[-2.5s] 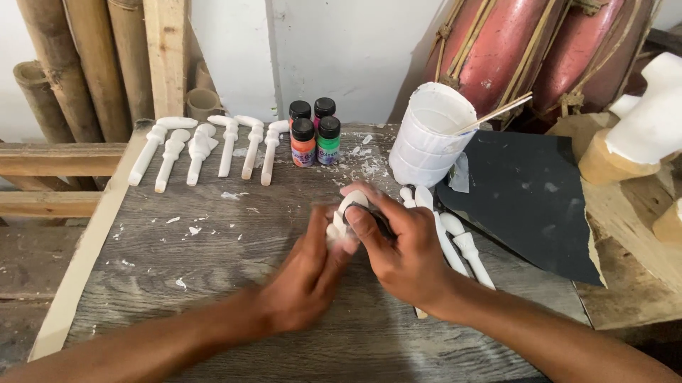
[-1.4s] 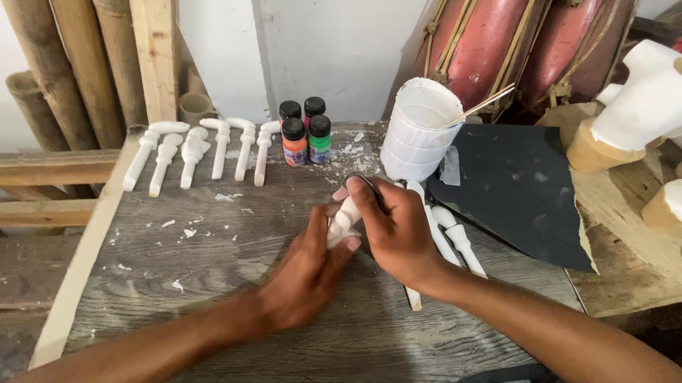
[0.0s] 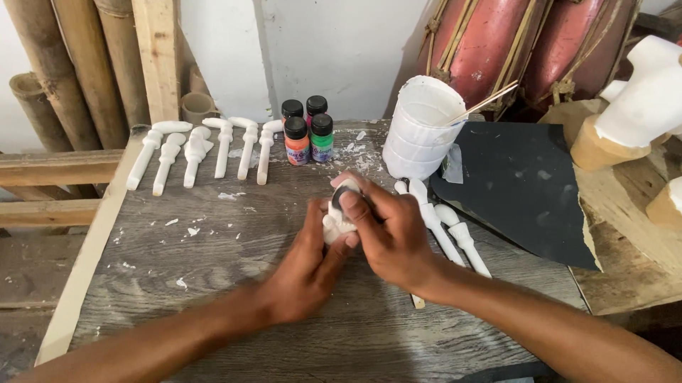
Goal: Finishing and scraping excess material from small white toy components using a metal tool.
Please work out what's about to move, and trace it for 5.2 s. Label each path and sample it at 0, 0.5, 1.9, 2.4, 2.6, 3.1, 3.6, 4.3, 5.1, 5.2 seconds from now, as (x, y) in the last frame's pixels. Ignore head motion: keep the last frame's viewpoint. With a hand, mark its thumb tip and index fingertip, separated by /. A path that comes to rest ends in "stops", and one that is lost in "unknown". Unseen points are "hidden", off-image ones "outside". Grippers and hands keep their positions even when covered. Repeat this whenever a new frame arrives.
white carved puppet limb: (338, 216) (334, 213) (328, 210) (325, 223) (321, 221) (322, 218) (326, 215) (322, 206) (327, 213) (327, 213)
small folded dark sandpaper piece: (342, 197) (343, 195) (371, 169) (361, 175) (368, 178) (372, 177) (370, 180) (366, 182) (358, 190) (357, 190)
left hand: (351, 235)/(346, 210) (346, 230)/(346, 204) (339, 211)/(341, 224) (320, 196)/(348, 194) (315, 195)/(345, 193) (320, 206)/(344, 201) (336, 221)/(340, 196) (335, 213)/(329, 190) (341, 220)/(341, 189) (341, 221)/(340, 190)
right hand: (349, 200)/(333, 188) (345, 196)/(330, 185) (372, 169)/(363, 179) (371, 173)/(360, 173) (368, 174)/(352, 168) (369, 175)/(356, 170) (365, 176)/(356, 170) (376, 183)/(368, 183) (361, 176)/(368, 215) (362, 177)/(368, 215)

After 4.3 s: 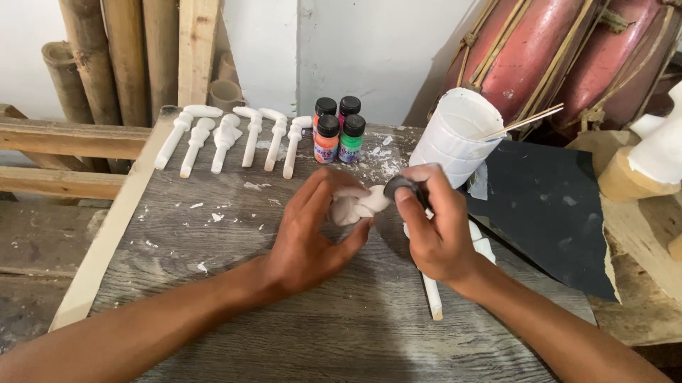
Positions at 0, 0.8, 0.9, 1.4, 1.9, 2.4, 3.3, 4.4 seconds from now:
white carved puppet limb: (357, 206) (359, 214) (358, 215) (361, 216) (358, 199) (335, 201) (313, 192) (358, 206)
small folded dark sandpaper piece: (401, 187) (390, 195) (389, 195) (389, 195) (408, 192) (389, 202) (366, 187) (392, 208)
left hand: (369, 215)/(367, 191) (372, 223)/(376, 192) (370, 224)/(374, 193) (369, 227)/(365, 204) (367, 208)/(372, 175) (367, 208)/(357, 188) (347, 192)/(359, 179) (359, 224)/(362, 189)
right hand: (411, 190)/(402, 189) (395, 181)/(398, 221) (396, 182)/(397, 221) (394, 180)/(405, 222) (399, 169)/(391, 197) (387, 206)/(379, 204) (388, 191)/(372, 194) (373, 207)/(370, 188)

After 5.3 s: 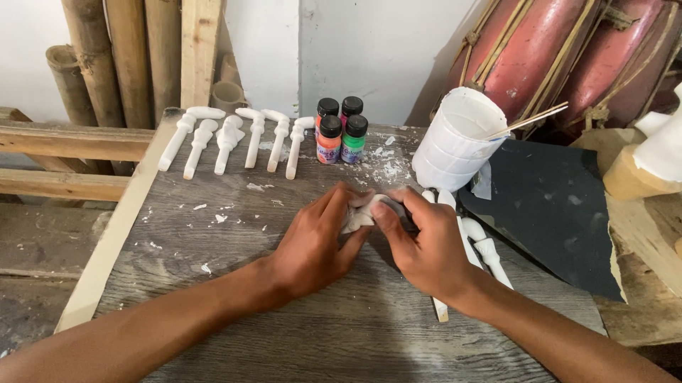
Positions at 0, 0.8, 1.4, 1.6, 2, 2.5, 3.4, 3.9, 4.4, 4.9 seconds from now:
left hand: (370, 229)/(365, 205) (372, 233)/(373, 211) (371, 226)/(366, 206) (370, 224)/(366, 207) (366, 222)/(366, 211) (363, 224)/(364, 213) (363, 222)/(364, 212) (363, 219)/(362, 210) (358, 222)/(372, 175) (351, 215)/(381, 183)
right hand: (378, 206)/(380, 219) (396, 196)/(397, 229) (391, 199)/(383, 224) (392, 198)/(393, 228) (392, 200)/(388, 226) (375, 214)/(378, 222) (389, 196)/(390, 224) (371, 210)/(376, 224) (383, 203)/(387, 216) (369, 216)/(375, 225)

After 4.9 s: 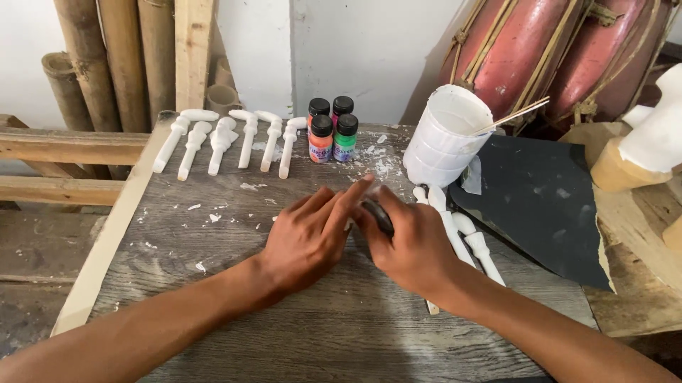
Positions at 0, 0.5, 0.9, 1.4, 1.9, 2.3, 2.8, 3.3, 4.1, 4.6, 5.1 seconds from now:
white carved puppet limb: (351, 220) (361, 211) (355, 202) (352, 202) (349, 208) (345, 212) (348, 216) (348, 212) (349, 208) stops
small folded dark sandpaper piece: (376, 215) (386, 194) (400, 182) (382, 203) (377, 196) (380, 201) (371, 209) (366, 198) (368, 199) (368, 201) hidden
left hand: (340, 211)/(367, 179) (346, 215)/(368, 180) (359, 214)/(362, 184) (345, 218)/(368, 177) (342, 219)/(355, 172) (346, 213)/(363, 174) (350, 217)/(364, 180) (347, 220)/(362, 179) (348, 227)/(354, 185) (344, 229)/(357, 184) (343, 230)/(358, 190)
right hand: (357, 211)/(363, 220) (375, 194)/(369, 212) (383, 172)/(384, 206) (366, 206)/(367, 194) (371, 199)/(360, 193) (365, 202)/(357, 194) (368, 195)/(357, 201) (366, 202)/(352, 212) (364, 196)/(341, 196) (367, 198)/(344, 199) (380, 180)/(370, 213)

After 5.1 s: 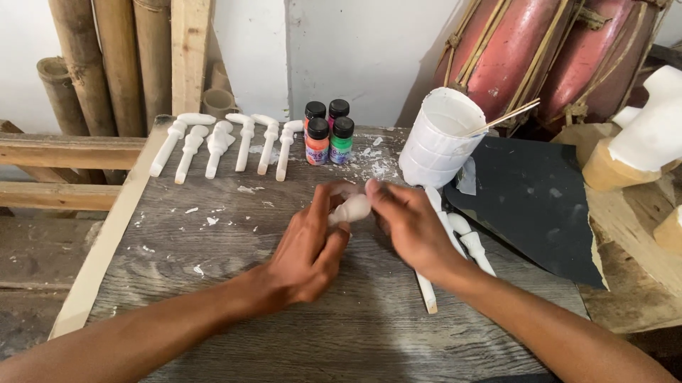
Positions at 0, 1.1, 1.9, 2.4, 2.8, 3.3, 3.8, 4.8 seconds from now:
white carved puppet limb: (350, 210) (337, 196) (354, 215) (352, 238) (356, 230) (355, 234) (354, 235) (354, 245)
small folded dark sandpaper piece: hidden (394, 203) (383, 229) (386, 228) (394, 223) (392, 229) (384, 236) (383, 237)
left hand: (340, 232)/(355, 192) (346, 200)/(351, 204) (358, 229)/(358, 202) (372, 246)/(369, 219) (366, 246)/(364, 226) (366, 248)/(364, 238) (364, 244)/(363, 235) (365, 252)/(360, 236)
right hand: (377, 182)/(367, 215) (401, 164)/(360, 194) (384, 239)/(393, 223) (372, 235)/(389, 217) (377, 221)/(394, 217) (372, 229)/(384, 225) (366, 232)/(381, 227) (360, 238)/(378, 228)

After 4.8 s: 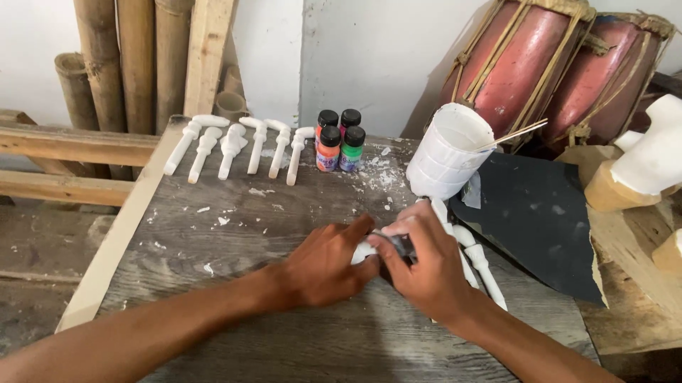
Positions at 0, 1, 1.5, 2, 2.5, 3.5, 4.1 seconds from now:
small folded dark sandpaper piece: (394, 244) (396, 234) (392, 243) (392, 246) (393, 246) (401, 230) (394, 245)
right hand: (372, 243)/(390, 235) (373, 229)/(394, 224) (369, 240)/(383, 236) (368, 238)/(384, 237) (369, 245)/(382, 240) (380, 225)/(395, 224) (370, 241)/(386, 237)

